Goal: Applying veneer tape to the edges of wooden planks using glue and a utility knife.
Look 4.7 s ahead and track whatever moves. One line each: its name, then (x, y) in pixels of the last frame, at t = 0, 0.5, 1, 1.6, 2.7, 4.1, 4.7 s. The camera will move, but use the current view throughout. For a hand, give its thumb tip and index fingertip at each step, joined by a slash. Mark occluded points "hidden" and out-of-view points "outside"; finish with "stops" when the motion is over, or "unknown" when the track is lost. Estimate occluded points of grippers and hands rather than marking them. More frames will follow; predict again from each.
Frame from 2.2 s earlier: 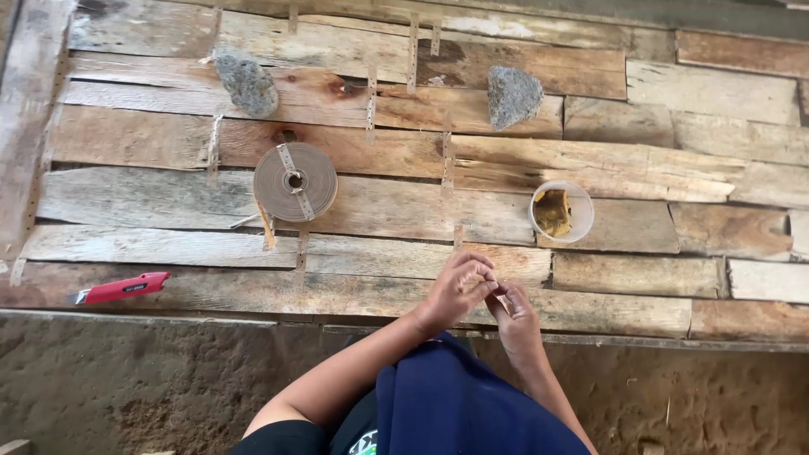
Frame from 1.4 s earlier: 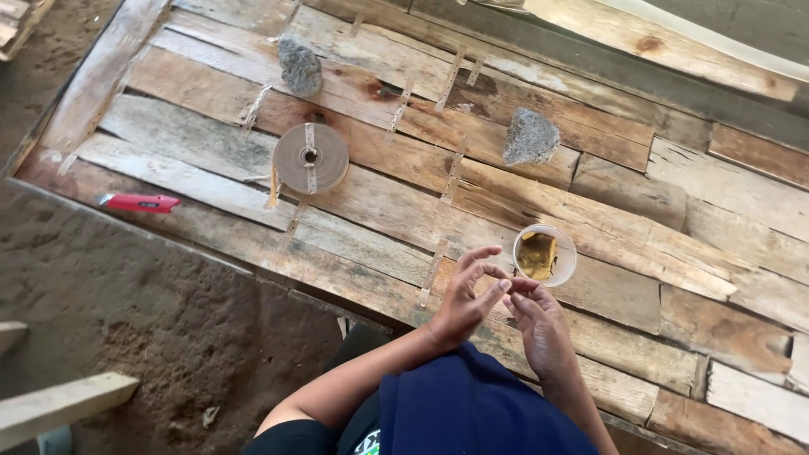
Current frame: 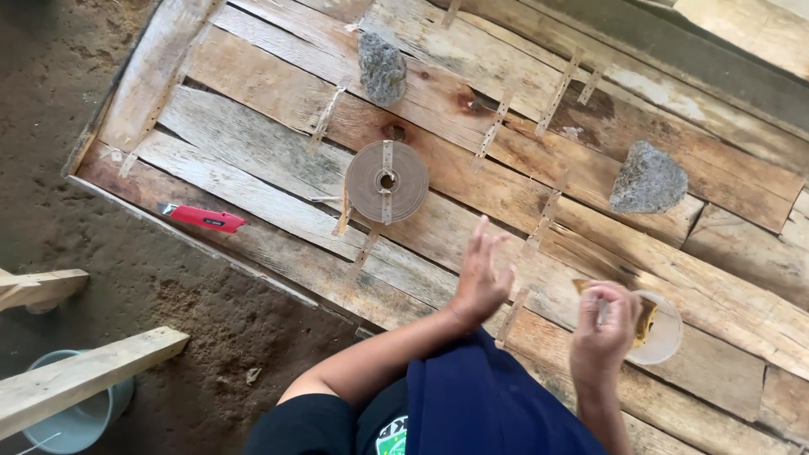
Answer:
short piece of veneer tape: (584, 287) (594, 259) (400, 187) (320, 128) (328, 132) hidden hidden
left hand: (505, 269)/(509, 239) (451, 242)/(448, 219) (315, 167)/(315, 152) (303, 139)/(310, 121) (305, 154)/(320, 128) (305, 156)/(319, 125) (361, 179)/(361, 168)
right hand: (591, 291)/(589, 292) (606, 266)/(606, 263) (401, 187)/(407, 189) (323, 126)/(329, 126) (338, 134)/(351, 128) (375, 140)/(384, 129) (397, 190)/(440, 176)

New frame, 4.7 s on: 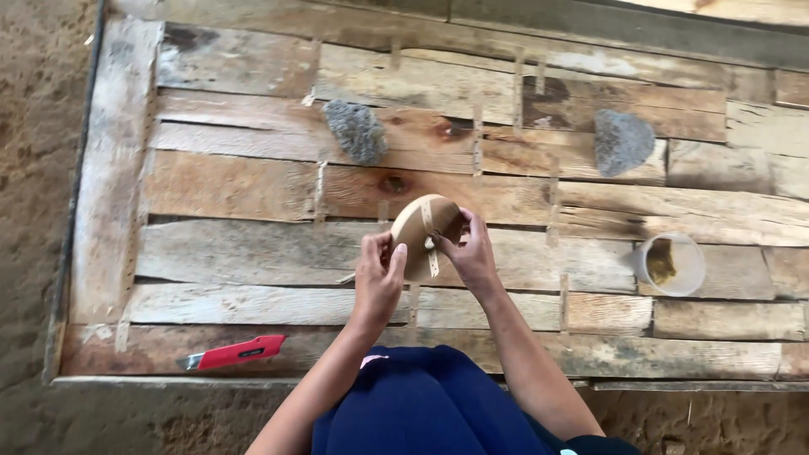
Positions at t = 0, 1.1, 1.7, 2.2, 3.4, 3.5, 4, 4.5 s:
roll of brown veneer tape: (426, 236) (649, 270) (635, 239) (650, 266) (621, 265) (638, 276) (676, 297) (641, 269)
long strip of perforated veneer tape: hidden hidden (665, 278) (685, 315) (683, 342) (699, 357) (729, 329) (708, 340)
left hand: (401, 246)/(391, 235) (617, 263)/(618, 246) (593, 253)/(566, 205) (590, 275)/(598, 229) (581, 288)/(551, 224) (597, 293)/(571, 230) (653, 294)/(615, 247) (622, 279)/(587, 241)
right hand: (429, 239)/(458, 209) (640, 318)/(633, 318) (787, 299)/(793, 285) (665, 327)/(655, 325) (753, 319)/(770, 294) (746, 305)/(763, 276) (647, 315)/(667, 291) (623, 355)/(611, 330)

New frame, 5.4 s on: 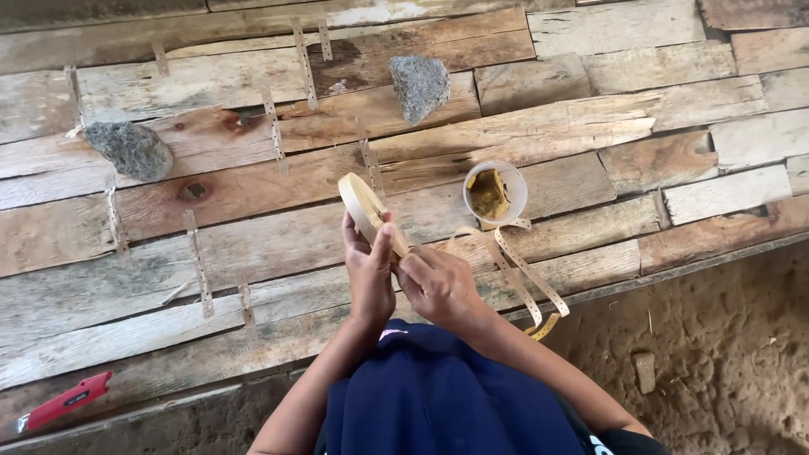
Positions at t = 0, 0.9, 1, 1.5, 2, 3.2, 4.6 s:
roll of brown veneer tape: (372, 215) (325, 212) stops
plastic cup with yellow sponge: (496, 192) (496, 192) (496, 192) (496, 192) (476, 201) (437, 232) (437, 232)
long strip of perforated veneer tape: (521, 268) (513, 261) (512, 266) (542, 187) (459, 212) (444, 203) (539, 144)
left hand: (389, 227)/(351, 206) (401, 220)/(354, 186) (425, 215)/(409, 194) (535, 221)/(546, 228) (469, 238)/(489, 238) (439, 260)/(450, 269) (560, 292)/(571, 271)
right hand: (400, 265)/(407, 277) (524, 197)/(533, 188) (527, 194)/(536, 186) (591, 140)/(597, 131) (503, 203)/(495, 187) (467, 270)/(430, 248) (593, 181)/(583, 129)

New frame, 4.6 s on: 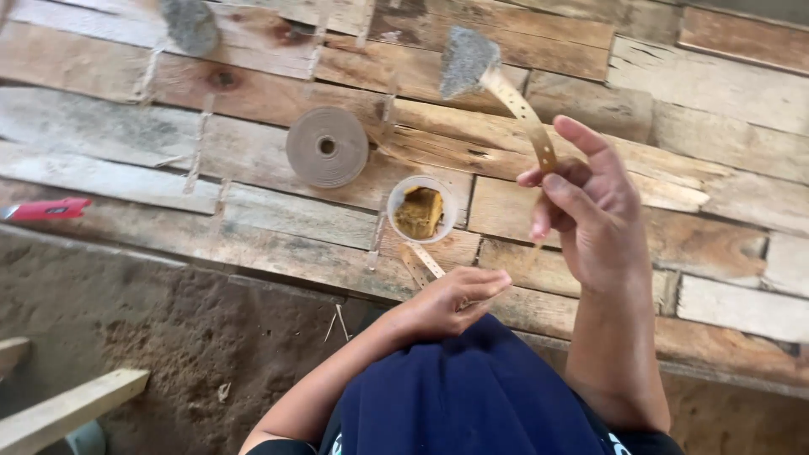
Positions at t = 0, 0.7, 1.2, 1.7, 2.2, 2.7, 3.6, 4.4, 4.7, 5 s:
plastic cup with yellow sponge: (422, 209) (422, 209) (422, 209) (422, 209) (422, 209) (422, 209) (422, 209) (377, 190) stops
long strip of perforated veneer tape: (541, 145) (570, 374) (542, 301) (541, 260) (532, 247) (531, 221) (640, 235) (550, 225) (483, 239) (480, 242)
left hand: (492, 301)/(511, 285) (437, 300)/(458, 282) (452, 288)/(462, 261) (484, 274)/(492, 247) (463, 255)/(475, 232) (465, 230)/(481, 197) (497, 234)/(492, 198) (462, 207)/(444, 173) (478, 177)/(481, 168) (480, 191)/(479, 183)
right hand: (549, 179)/(565, 122) (599, 345)/(597, 321) (534, 310)/(545, 282) (514, 279)/(533, 258) (503, 271)/(527, 246) (511, 236)/(527, 211) (596, 250)/(628, 235) (539, 224)/(553, 195) (478, 247)/(479, 217) (475, 259)/(486, 225)

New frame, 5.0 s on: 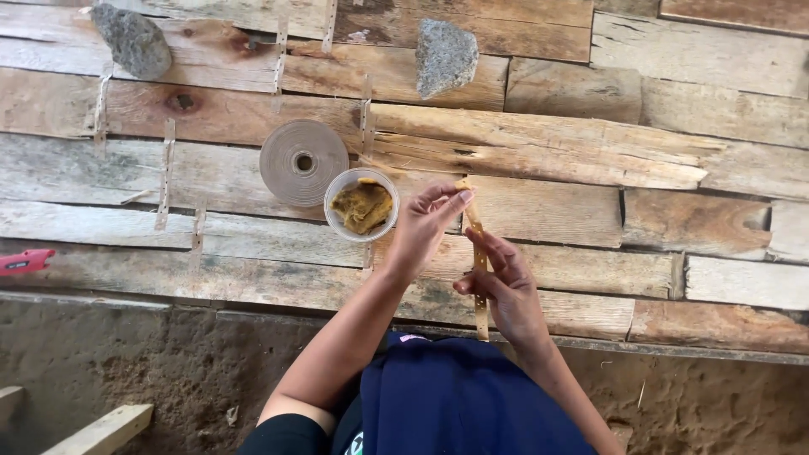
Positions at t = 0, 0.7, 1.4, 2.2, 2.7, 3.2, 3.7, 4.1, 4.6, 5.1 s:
long strip of perforated veneer tape: (479, 253) (475, 242) (472, 232) (467, 232) (465, 232) (463, 233) (464, 237) stops
left hand: (473, 199)/(470, 190) (478, 174)/(475, 167) (468, 171)/(469, 169) (470, 169)/(466, 166) (470, 170)/(468, 163) (467, 166)/(460, 144) (470, 191)/(475, 171) (470, 195)/(473, 174) (472, 197)/(472, 175) (475, 220)/(471, 177)
right hand: (476, 271)/(483, 233) (472, 250)/(464, 252) (472, 241)/(465, 245) (463, 239)/(457, 243) (462, 238)/(455, 242) (458, 238)/(453, 243) (461, 234)/(454, 241) (460, 238)/(453, 243) (457, 241)/(451, 248) (456, 240)/(450, 250)

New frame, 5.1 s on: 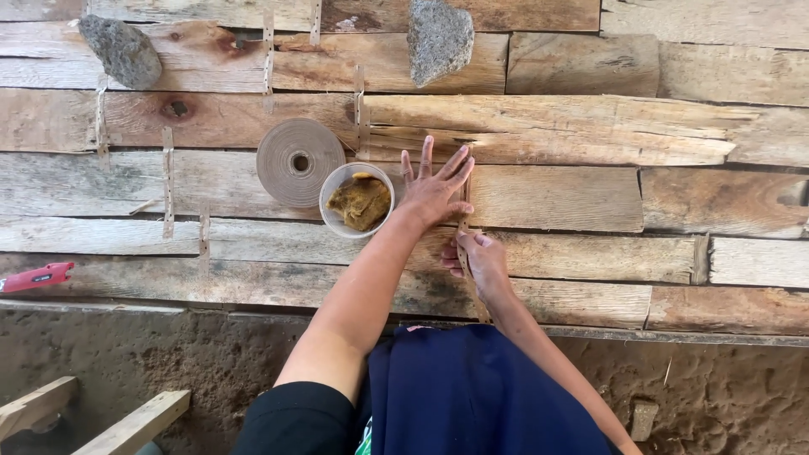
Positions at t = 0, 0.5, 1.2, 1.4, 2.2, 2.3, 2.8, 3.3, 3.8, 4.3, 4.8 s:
long strip of perforated veneer tape: (463, 231) (462, 233) (465, 239) (466, 240) (464, 233) (463, 246) (509, 216) (518, 186) (539, 309) (528, 333) (556, 286)
left hand: (477, 208)/(472, 163) (473, 212)/(475, 181) (472, 218)/(475, 181) (473, 228)/(475, 181) (466, 247)/(474, 180) (459, 238)/(474, 178) (470, 242)/(450, 175) (472, 244)/(454, 178) (471, 243)/(451, 173) (465, 206)/(457, 170) (519, 176)/(511, 133)
right hand: (458, 230)/(453, 240) (457, 230)/(452, 241) (461, 240)/(457, 255) (461, 240)/(457, 255) (447, 248)/(441, 260) (438, 237)/(435, 252) (462, 186)/(504, 160) (461, 144)/(512, 109) (461, 211)/(494, 164) (449, 245)/(484, 205) (553, 245)/(568, 235)

